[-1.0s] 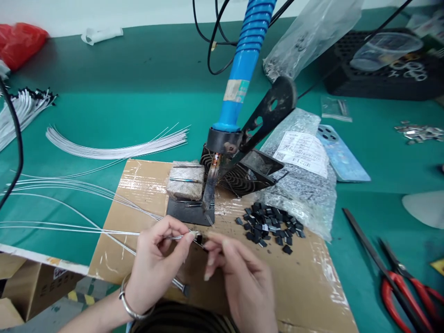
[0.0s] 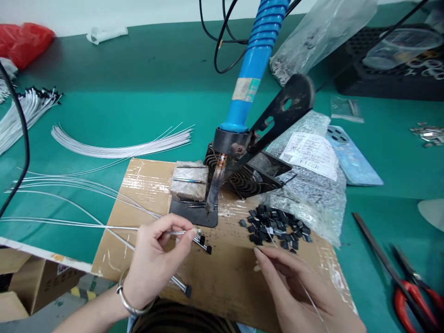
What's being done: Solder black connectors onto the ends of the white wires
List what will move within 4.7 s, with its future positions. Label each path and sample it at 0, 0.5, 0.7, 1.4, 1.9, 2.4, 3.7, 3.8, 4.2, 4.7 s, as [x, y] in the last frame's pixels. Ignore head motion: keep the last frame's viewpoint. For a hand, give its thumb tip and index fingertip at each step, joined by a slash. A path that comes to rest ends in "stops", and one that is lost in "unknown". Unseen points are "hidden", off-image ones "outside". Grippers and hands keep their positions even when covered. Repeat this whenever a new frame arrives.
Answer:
pair of white wires: [101, 227] [102, 218] [106, 215] [107, 214] [108, 210] [113, 204] [115, 198] stops
small black connector: [256, 247] [216, 246] [211, 243] [207, 242] [207, 237] [207, 228] [209, 214] stops
thin silver solder wire: [305, 291] [260, 270] [250, 262] [245, 265] [264, 292] [243, 268] [244, 258] stops
left hand: [193, 229]/[196, 236] [193, 234]/[194, 242] [198, 239]/[197, 248] [202, 243]/[199, 252] [202, 237]/[201, 244] [202, 228]/[201, 235] [202, 214]/[202, 217] stops
right hand: [257, 252]/[258, 252] [219, 237]/[217, 242] [214, 235]/[212, 241] [210, 237]/[208, 243] [241, 240]/[226, 230] [229, 242]/[229, 265] [225, 228]/[226, 251] stops

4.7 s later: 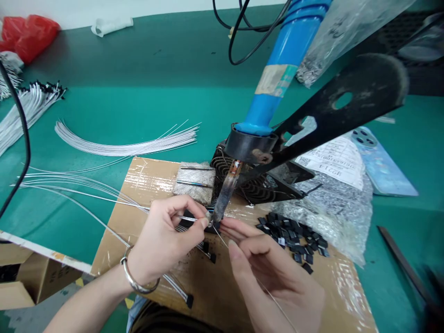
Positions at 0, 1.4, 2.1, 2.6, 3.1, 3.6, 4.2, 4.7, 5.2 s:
right hand: [231, 239]/[232, 264] [229, 240]/[230, 264] [229, 242]/[231, 265] [224, 244]/[227, 261] stops

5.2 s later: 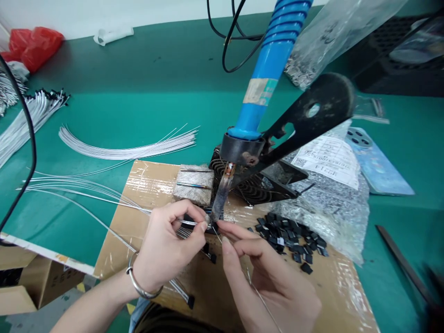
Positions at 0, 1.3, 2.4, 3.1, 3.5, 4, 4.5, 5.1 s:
right hand: [221, 243]/[225, 259] [221, 243]/[223, 258] [220, 241]/[222, 256] [220, 241]/[222, 257] [221, 239]/[221, 254] [220, 241]/[221, 256] [220, 240]/[220, 254] [219, 238]/[219, 250]

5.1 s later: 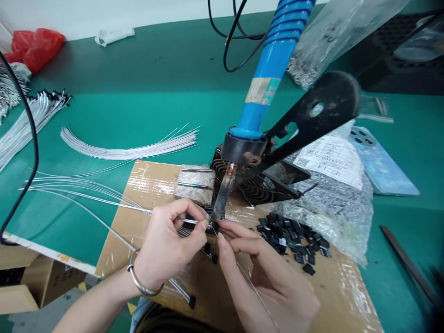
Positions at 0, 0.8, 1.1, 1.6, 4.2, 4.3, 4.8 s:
thin silver solder wire: [248, 279] [249, 280] [249, 280] [249, 281] hidden hidden [246, 301]
pair of white wires: hidden hidden hidden hidden [89, 197] [108, 207] [116, 218]
left hand: [204, 222]/[206, 228] [205, 222]/[205, 228] [204, 222]/[206, 227] [203, 223]/[203, 228] [143, 229]/[138, 239] [150, 240]/[146, 251] [170, 256]/[167, 267]

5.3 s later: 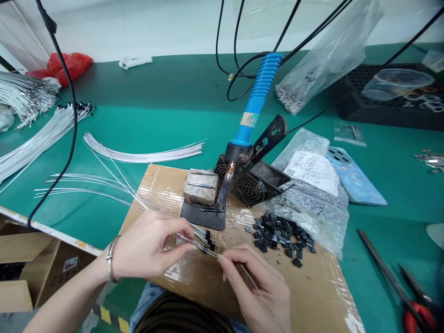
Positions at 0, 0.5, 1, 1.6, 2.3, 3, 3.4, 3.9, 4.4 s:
thin silver solder wire: [248, 276] [249, 272] [258, 267] [253, 266] [246, 260] [241, 252] [243, 252] [241, 255] [241, 255]
left hand: [193, 244]/[193, 245] [214, 246]/[209, 253] [214, 237]/[208, 245] [216, 237]/[212, 247] [212, 235]/[207, 246] [212, 236]/[206, 246] [214, 240]/[206, 251] [210, 237]/[206, 249] [210, 236]/[205, 248]
right hand: [221, 254]/[220, 270] [220, 243]/[217, 262] [231, 239]/[222, 244] [223, 241]/[220, 250] [221, 240]/[213, 237] [220, 238]/[214, 242] [221, 240]/[217, 251] [221, 237]/[214, 247] [222, 237]/[213, 246]

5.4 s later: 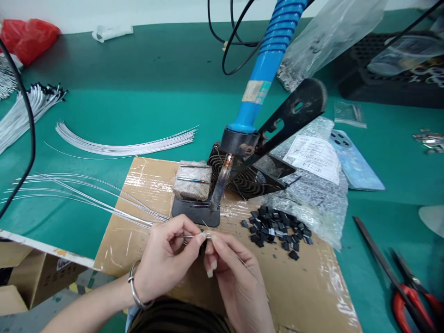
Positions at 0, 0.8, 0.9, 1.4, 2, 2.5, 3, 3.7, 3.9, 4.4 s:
thin silver solder wire: [239, 259] [235, 256] [235, 256] [236, 255] [237, 261] [271, 279] [305, 298] [325, 321] [325, 315] [282, 279]
small black connector: [259, 242] [259, 242] [259, 242] [259, 242] [259, 242] [259, 242] [260, 244] [267, 253] [268, 250] [235, 242]
left hand: [210, 236]/[199, 247] [207, 237]/[197, 245] [206, 237]/[197, 246] [201, 240]/[196, 253] [207, 239]/[199, 247] [201, 233]/[200, 243] [200, 233]/[200, 240] [199, 231]/[199, 239] stops
right hand: [215, 238]/[204, 239] [210, 239]/[203, 243] [210, 240]/[204, 244] [211, 243]/[208, 253] [214, 240]/[207, 250] [226, 243]/[211, 240] [262, 245]/[261, 240] [274, 264]/[268, 255] [270, 260]/[266, 249] [237, 242]/[236, 240]

